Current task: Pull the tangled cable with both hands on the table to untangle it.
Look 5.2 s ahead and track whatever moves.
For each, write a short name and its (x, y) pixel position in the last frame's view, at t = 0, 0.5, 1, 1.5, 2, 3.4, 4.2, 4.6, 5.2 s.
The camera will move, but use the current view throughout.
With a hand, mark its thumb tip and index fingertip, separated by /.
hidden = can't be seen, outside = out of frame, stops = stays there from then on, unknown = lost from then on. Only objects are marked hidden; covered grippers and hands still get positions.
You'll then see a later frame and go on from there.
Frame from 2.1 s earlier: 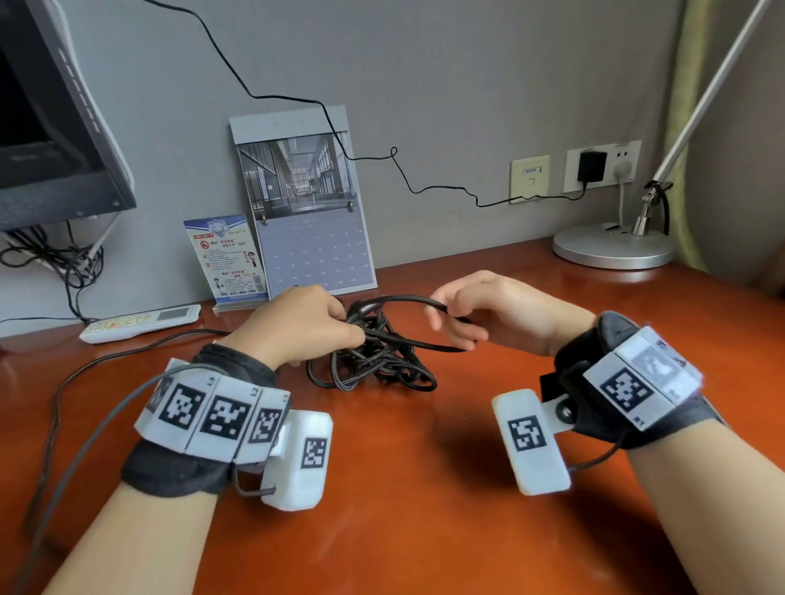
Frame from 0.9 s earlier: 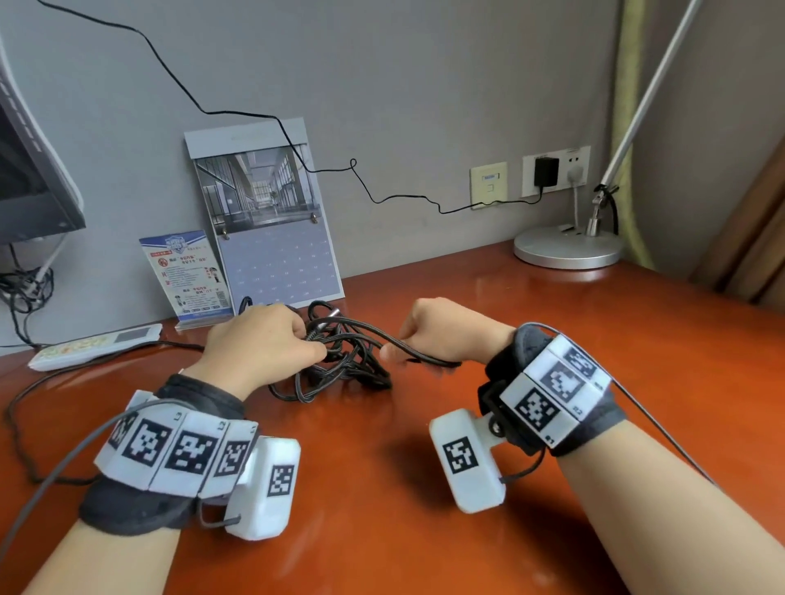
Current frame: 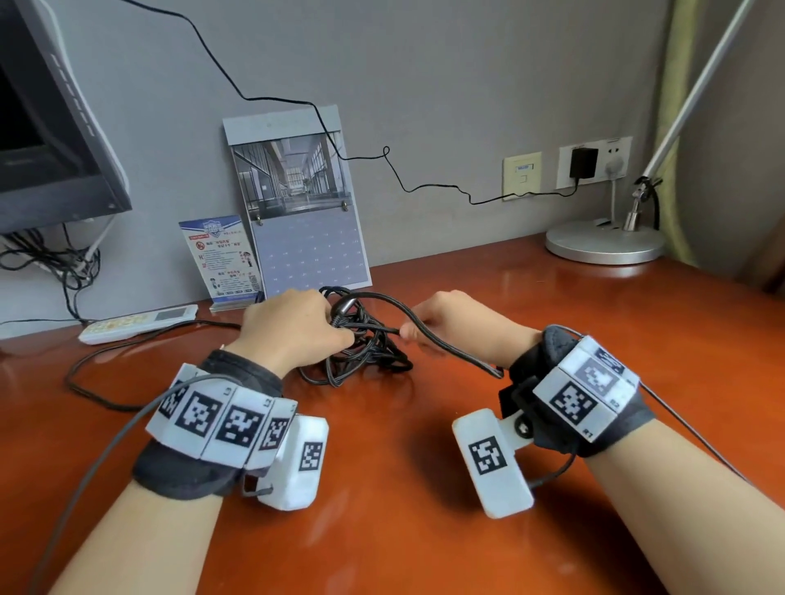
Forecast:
tangled black cable: (358, 335) (318, 335) (360, 339) (345, 338) (344, 340) (333, 338) (350, 339) (345, 341) (336, 336)
left hand: (348, 326)/(320, 339) (317, 334)/(285, 348) (348, 332)/(322, 339) (331, 336)/(308, 348) (332, 334)/(310, 342) (316, 329)/(287, 340) (324, 331)/(307, 354) (326, 337)/(314, 351) (320, 335)/(305, 348)
right hand: (399, 324)/(415, 343) (520, 262)/(520, 274) (397, 337)/(384, 328) (512, 252)/(497, 247) (468, 270)/(436, 237) (480, 264)/(458, 255) (461, 259)/(455, 263) (405, 307)/(392, 303) (448, 271)/(441, 266)

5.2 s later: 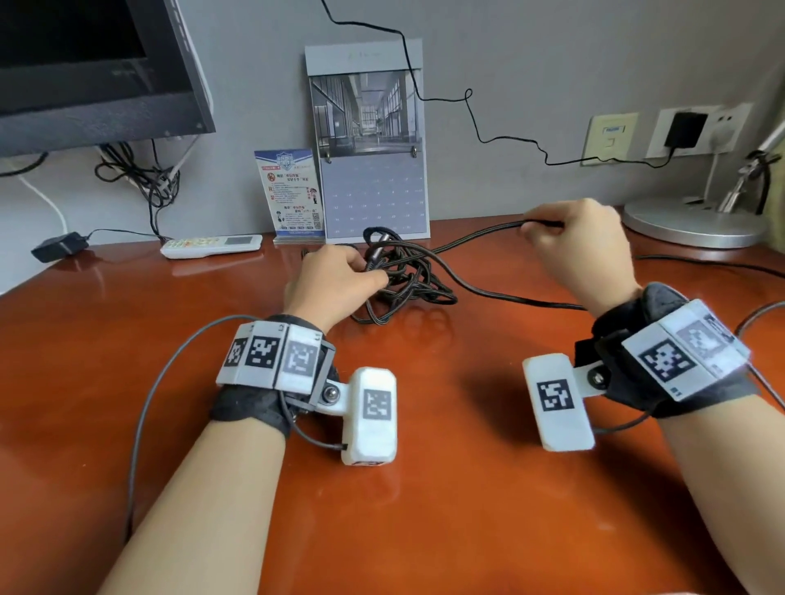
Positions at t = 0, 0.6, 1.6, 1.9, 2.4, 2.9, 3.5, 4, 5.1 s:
tangled black cable: (401, 274) (406, 277) (383, 268) (379, 269) (386, 272) (367, 271) (376, 264) (384, 265) (351, 269)
left hand: (386, 271)/(371, 280) (386, 273)/(385, 268) (366, 259)/(337, 248) (355, 257)/(329, 244) (364, 255)/(361, 235) (341, 255)/(338, 238) (347, 274)/(349, 236) (354, 267)/(356, 262) (328, 266)/(322, 254)
right hand: (526, 222)/(517, 218) (434, 277)/(433, 279) (422, 321)/(425, 322) (416, 295)/(399, 296) (464, 308)/(443, 331) (526, 241)/(515, 217) (495, 165)/(476, 148) (408, 199)/(387, 190) (362, 251)/(359, 249)

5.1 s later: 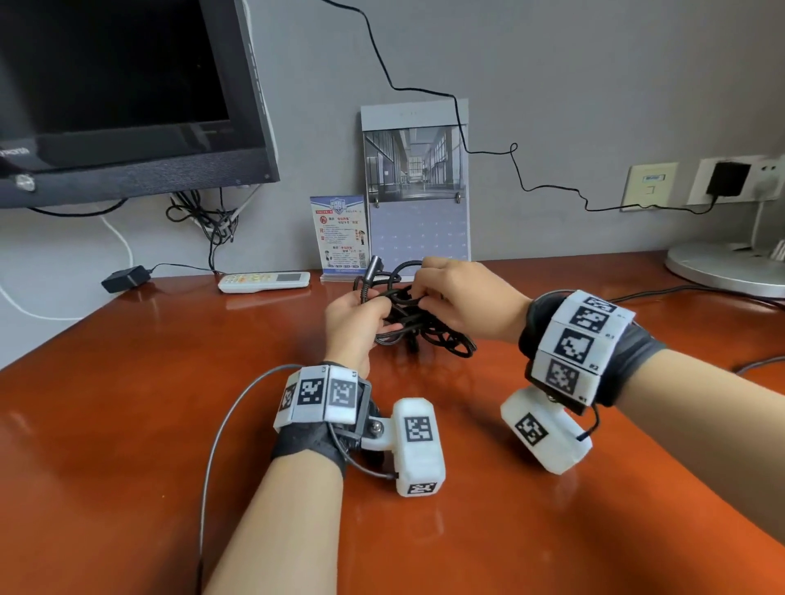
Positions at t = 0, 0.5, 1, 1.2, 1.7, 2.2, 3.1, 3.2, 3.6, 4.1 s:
tangled black cable: (410, 313) (399, 314) (383, 315) (371, 314) (372, 324) (365, 312) (388, 321) (387, 318) (366, 320) (362, 318)
left hand: (385, 308)/(383, 298) (378, 308)/(373, 301) (371, 310)/(376, 303) (369, 320)/(372, 307) (358, 319)/(370, 309) (366, 323)/(364, 311) (357, 331)/(355, 319) (363, 332)/(360, 319) (346, 331)/(345, 321) (342, 325)/(337, 318)
right hand: (422, 296)/(417, 294) (415, 299)/(406, 303) (385, 341)/(414, 342) (367, 315)/(379, 320) (344, 314)/(385, 330) (337, 339)/(377, 369) (440, 366)/(446, 400) (403, 383)/(432, 391) (360, 394)/(383, 402) (393, 342)/(380, 366)

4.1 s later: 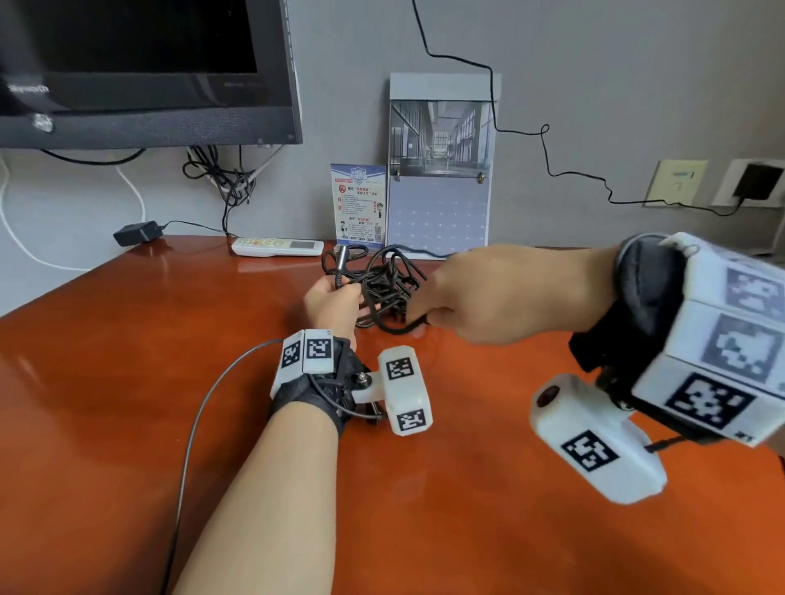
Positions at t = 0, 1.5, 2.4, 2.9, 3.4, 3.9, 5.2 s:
tangled black cable: (383, 285) (383, 282) (374, 273) (374, 278) (370, 275) stops
right hand: (417, 307)/(401, 331) (480, 360)/(488, 347) (413, 294)/(424, 300) (528, 320)/(540, 335) (489, 340)/(475, 327) (398, 314)/(409, 313) (426, 324)/(426, 330)

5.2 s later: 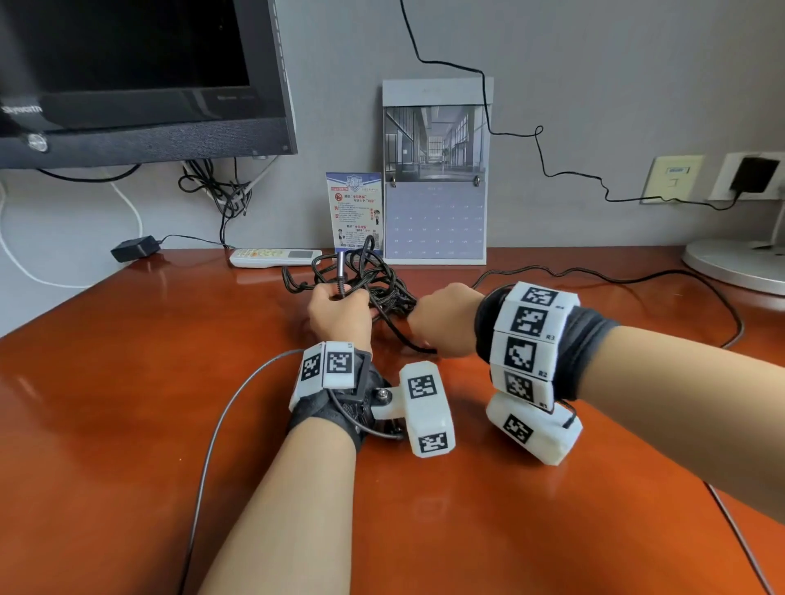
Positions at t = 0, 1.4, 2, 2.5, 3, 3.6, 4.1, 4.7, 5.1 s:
tangled black cable: (372, 280) (361, 285) (369, 280) (370, 279) (359, 282) (369, 285) (389, 287) (405, 298) (410, 307)
left hand: (359, 297)/(352, 288) (351, 301)/(343, 290) (362, 297)/(355, 286) (355, 291)/(353, 284) (344, 298)/(339, 290) (352, 302)/(339, 290) (370, 317)/(365, 299) (380, 268)/(389, 253) (395, 303)/(420, 286)
right hand: (428, 331)/(427, 337) (457, 331)/(442, 327) (406, 318)/(410, 315) (422, 305)/(422, 315) (497, 314)/(510, 315) (428, 308)/(424, 286) (434, 319)/(432, 313) (434, 321)/(434, 320) (449, 303)/(440, 302)

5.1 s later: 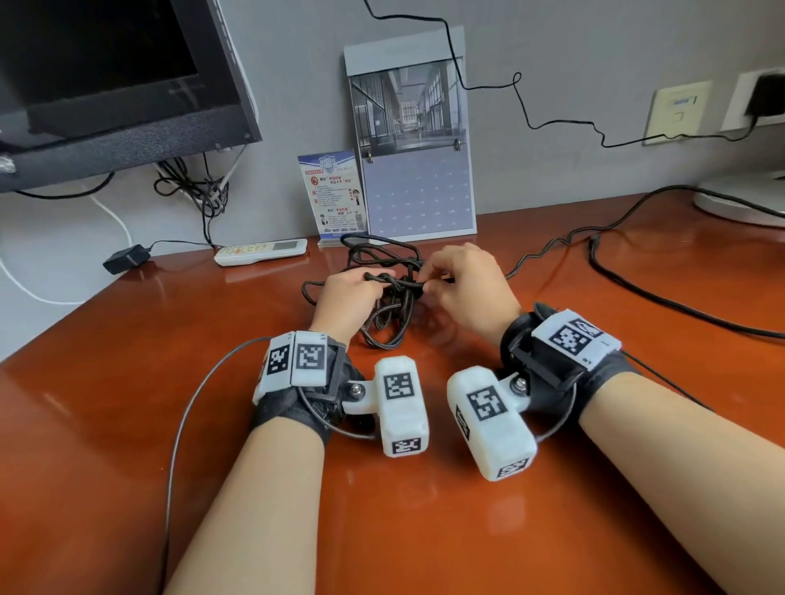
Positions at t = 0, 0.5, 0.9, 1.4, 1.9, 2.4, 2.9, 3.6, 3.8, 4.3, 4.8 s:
tangled black cable: (389, 290) (405, 291) (425, 297) (454, 297) (442, 314) (439, 307) (442, 298) (436, 290) (441, 314) (431, 286) (461, 287)
left hand: (373, 287)/(397, 266) (409, 280)/(428, 273) (414, 274)/(434, 271) (445, 274)/(448, 285) (459, 291)/(439, 299) (423, 291)/(415, 308) (417, 299)/(416, 307) (395, 289)/(399, 305) (477, 301)/(450, 292) (383, 250)/(393, 268) (449, 280)/(448, 291)
right hand: (429, 281)/(419, 281) (409, 290)/(417, 279) (436, 285)/(432, 267) (473, 275)/(474, 276) (456, 288)/(454, 286) (469, 278)/(470, 277) (479, 273)/(478, 272) (483, 276)/(482, 276) (472, 279)/(473, 280) (488, 274)/(491, 275) (480, 274)/(487, 275)

